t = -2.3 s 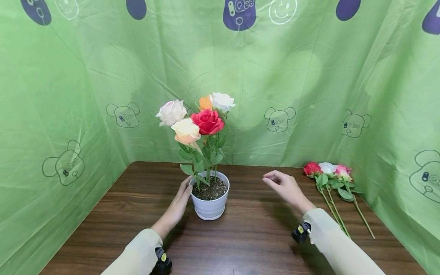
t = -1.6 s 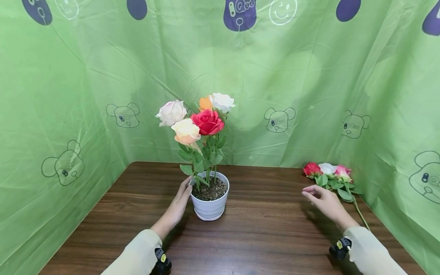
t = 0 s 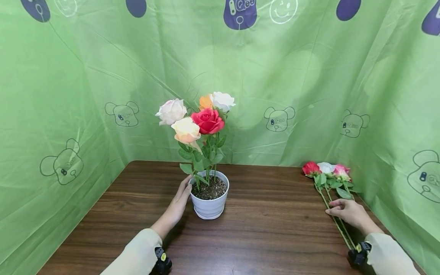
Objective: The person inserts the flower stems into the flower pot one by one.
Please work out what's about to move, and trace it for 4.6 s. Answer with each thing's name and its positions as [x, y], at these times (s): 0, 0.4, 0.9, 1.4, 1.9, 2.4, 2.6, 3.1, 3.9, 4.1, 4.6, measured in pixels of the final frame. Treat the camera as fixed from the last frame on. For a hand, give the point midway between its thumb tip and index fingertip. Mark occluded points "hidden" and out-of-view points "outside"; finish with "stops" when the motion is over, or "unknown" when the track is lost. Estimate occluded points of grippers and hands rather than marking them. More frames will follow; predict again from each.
red rose with stem: [318, 186] [319, 185] [319, 183] [321, 174] [315, 162] [306, 156] [303, 154] [291, 142] [256, 128] [248, 126] [226, 120]
right hand: [330, 209] [330, 209] [332, 208] [327, 202] [320, 195] [309, 194] [304, 193] [287, 183] [253, 171] [243, 171] [219, 168]

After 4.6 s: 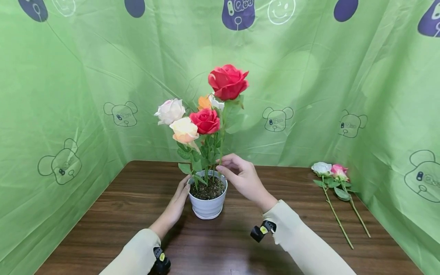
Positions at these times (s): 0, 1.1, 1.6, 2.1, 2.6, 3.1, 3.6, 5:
red rose with stem: [224, 120] [204, 136] [204, 139] [203, 142] [193, 146] [190, 150] [205, 148] [200, 151]
right hand: [217, 167] [200, 175] [200, 179] [199, 183] [196, 186] [199, 188] stops

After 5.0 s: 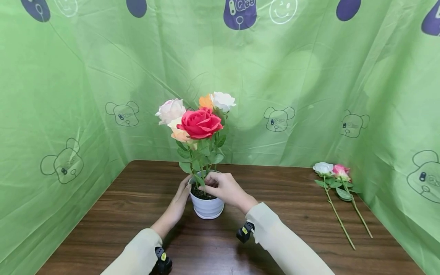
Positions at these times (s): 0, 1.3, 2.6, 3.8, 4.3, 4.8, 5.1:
white rose with stem: [326, 187] [326, 187] [326, 187] [326, 189] [325, 187] [327, 183] [327, 176]
right hand: [201, 189] [241, 183] [323, 198] [337, 213] [338, 214] [338, 210] [337, 206]

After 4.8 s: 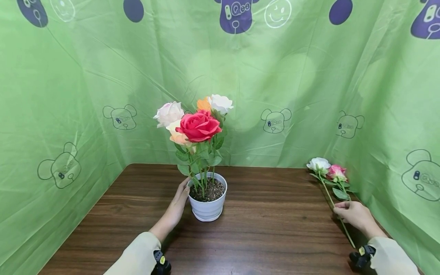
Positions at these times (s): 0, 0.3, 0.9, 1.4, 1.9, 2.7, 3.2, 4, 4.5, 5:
white rose with stem: [324, 183] [324, 176] [321, 161] [314, 154] [298, 148] [284, 137] [269, 124] [244, 112] [233, 121] [223, 124]
right hand: [335, 209] [335, 205] [328, 197] [318, 193] [302, 188] [275, 179] [257, 169] [233, 160] [225, 164] [218, 167]

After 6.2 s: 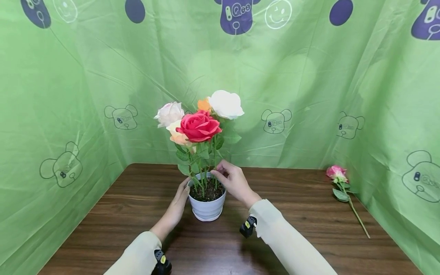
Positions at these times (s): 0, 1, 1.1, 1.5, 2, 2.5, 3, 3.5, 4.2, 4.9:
white rose with stem: [220, 134] [222, 135] [223, 135] [224, 141] [220, 136] [224, 137] [226, 140] stops
right hand: [213, 174] [216, 176] [216, 177] [216, 178] [215, 179] [217, 179] [214, 181] [213, 182] [222, 177] [250, 180]

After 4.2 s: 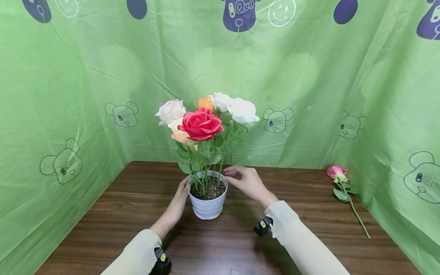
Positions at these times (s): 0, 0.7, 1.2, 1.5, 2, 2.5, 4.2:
right hand: [223, 176] [251, 179] [279, 183] [300, 186] [328, 195] [350, 202] unknown

